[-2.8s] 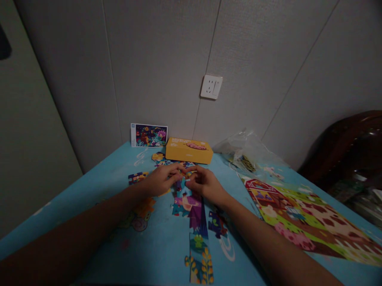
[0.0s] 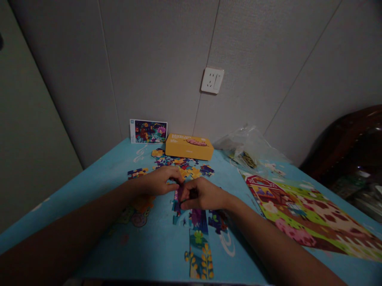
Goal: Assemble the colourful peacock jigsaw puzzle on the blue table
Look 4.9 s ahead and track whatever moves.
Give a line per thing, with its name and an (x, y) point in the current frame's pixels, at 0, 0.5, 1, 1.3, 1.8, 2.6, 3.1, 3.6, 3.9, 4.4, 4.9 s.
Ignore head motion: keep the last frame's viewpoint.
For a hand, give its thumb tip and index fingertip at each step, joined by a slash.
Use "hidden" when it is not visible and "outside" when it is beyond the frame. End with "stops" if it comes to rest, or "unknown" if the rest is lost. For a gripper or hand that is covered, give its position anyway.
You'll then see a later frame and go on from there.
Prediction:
teal and purple puzzle piece: (177, 208) (178, 209) (178, 209) (177, 209) (177, 209) (177, 230) (175, 227) (172, 222) (172, 220) hidden hidden
blue edge puzzle piece with yellow squiggle: (137, 172) (137, 172) (137, 172) (137, 172) (137, 172) (137, 172) (137, 172) (147, 182) (152, 182) (162, 182) (175, 182)
left hand: (179, 187)/(182, 188) (179, 188)/(182, 188) (179, 188)/(182, 188) (179, 188)/(182, 187) (179, 187)/(182, 187) (185, 189)/(184, 192) (181, 177)/(183, 179) (149, 194)/(143, 176) (144, 207)/(136, 195) (149, 210)/(140, 201) (170, 188)/(168, 188)
right hand: (182, 211)/(183, 205) (182, 213)/(182, 205) (182, 208)/(184, 205) (182, 206)/(184, 205) (182, 205)/(184, 204) (175, 224)/(175, 210) (178, 250)/(170, 220) (176, 245)/(168, 216) (173, 233)/(170, 216) (200, 168)/(201, 166) (185, 172)/(184, 176)

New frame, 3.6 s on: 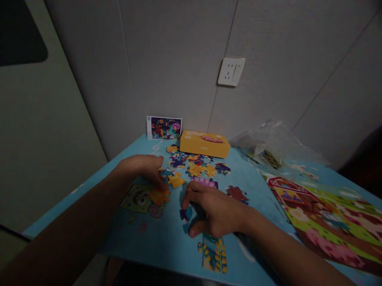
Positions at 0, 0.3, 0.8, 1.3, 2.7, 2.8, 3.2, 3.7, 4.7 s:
blue edge puzzle piece with yellow squiggle: (162, 176) (167, 177) (177, 177) (190, 177) (196, 165) (193, 166) (196, 176) (192, 167) (202, 171)
left hand: (165, 187)/(159, 170) (161, 199)/(153, 187) (165, 203)/(157, 193) (186, 183)/(184, 183) (193, 167)/(189, 167) (189, 164)/(186, 166) (196, 171)/(190, 173) (190, 163)/(188, 165) (194, 182)/(196, 181)
right hand: (192, 239)/(184, 210) (189, 228)/(186, 210) (216, 165)/(217, 163) (201, 168)/(199, 172) (202, 171)/(204, 173) (205, 177)/(206, 171) (207, 181)/(204, 173) (200, 183)/(201, 181) (205, 166)/(206, 166)

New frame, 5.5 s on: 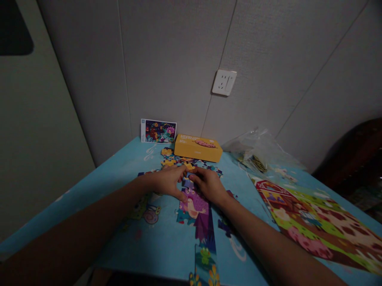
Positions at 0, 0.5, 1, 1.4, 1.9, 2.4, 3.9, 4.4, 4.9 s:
red-brown and blue puzzle piece: hidden hidden hidden hidden (182, 171) (188, 173) (189, 174) (193, 179) (192, 176)
left hand: (186, 202)/(187, 177) (187, 202)/(190, 170) (176, 166)/(176, 159) (168, 178)/(159, 170) (188, 157)/(180, 160) (189, 156)/(184, 161) (191, 163)/(184, 165) (197, 185)/(196, 184) (192, 176)/(196, 178)
right hand: (191, 176)/(187, 176) (188, 183)/(185, 175) (188, 184)/(188, 176) (194, 177)/(192, 176) (191, 179)/(190, 179) (191, 180)/(191, 186) (192, 176)/(196, 185) (196, 171)/(195, 186) (189, 183)/(189, 178)

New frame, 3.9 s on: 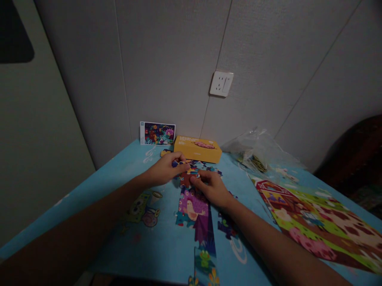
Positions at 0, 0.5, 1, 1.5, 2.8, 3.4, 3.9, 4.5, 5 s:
dark teal patterned puzzle piece: hidden hidden hidden hidden hidden hidden hidden (182, 165) (193, 173)
left hand: (190, 165)/(183, 167) (196, 186)/(195, 186) (192, 178)/(195, 179) (171, 157)/(178, 156) (170, 150)/(167, 161) (185, 176)/(186, 168) (183, 176)/(183, 163) (181, 157)/(180, 164) (188, 185)/(185, 180)
right hand: (191, 178)/(195, 187) (194, 172)/(195, 188) (188, 185)/(188, 180) (194, 177)/(191, 174) (191, 181)/(189, 183) (190, 185)/(188, 186) (191, 185)/(188, 187) (192, 177)/(192, 176) (198, 170)/(204, 181)

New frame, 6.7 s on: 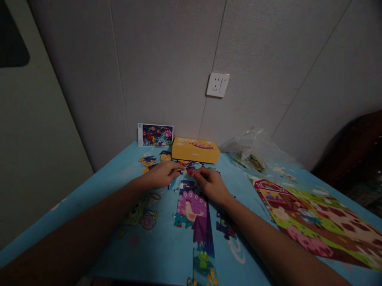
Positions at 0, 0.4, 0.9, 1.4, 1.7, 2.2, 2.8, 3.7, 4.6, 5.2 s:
blue inner puzzle piece with yellow squiggle: hidden hidden hidden hidden hidden hidden (176, 178) (174, 182) (177, 182) (172, 185)
left hand: (178, 173)/(184, 171) (177, 188)/(179, 177) (176, 187)/(178, 177) (174, 167)/(174, 165) (173, 174)/(178, 166) (178, 176)/(175, 168) (172, 188)/(180, 171) (177, 190)/(180, 184) (181, 190)/(182, 183) (173, 191)/(179, 182)
right hand: (195, 175)/(193, 180) (195, 175)/(193, 181) (200, 171)/(197, 176) (216, 168)/(212, 167) (210, 170)/(207, 170) (208, 172)/(203, 173) (207, 173)/(203, 174) (205, 175)/(202, 175) stops

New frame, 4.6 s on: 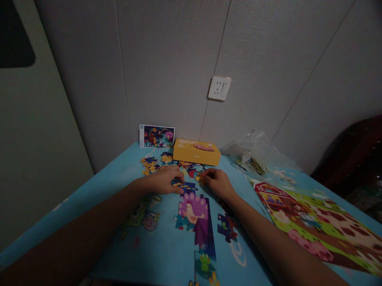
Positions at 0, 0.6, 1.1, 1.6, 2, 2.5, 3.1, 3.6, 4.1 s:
assembled peacock and frog puzzle section: (203, 234) (198, 237) (196, 241) stops
blue inner puzzle piece with yellow squiggle: (178, 184) (173, 186) (170, 187) (170, 187) (170, 187) (170, 187) (170, 187) hidden hidden
dark purple puzzle piece: hidden hidden hidden hidden hidden hidden (169, 158) (191, 185) (190, 191)
left hand: (183, 192)/(183, 184) (174, 193)/(180, 184) (169, 175)/(168, 168) (168, 168)/(162, 165) (164, 174)/(160, 173) (165, 181)/(158, 174) (170, 157)/(171, 159) (191, 177)/(194, 178) (192, 187)/(193, 190)

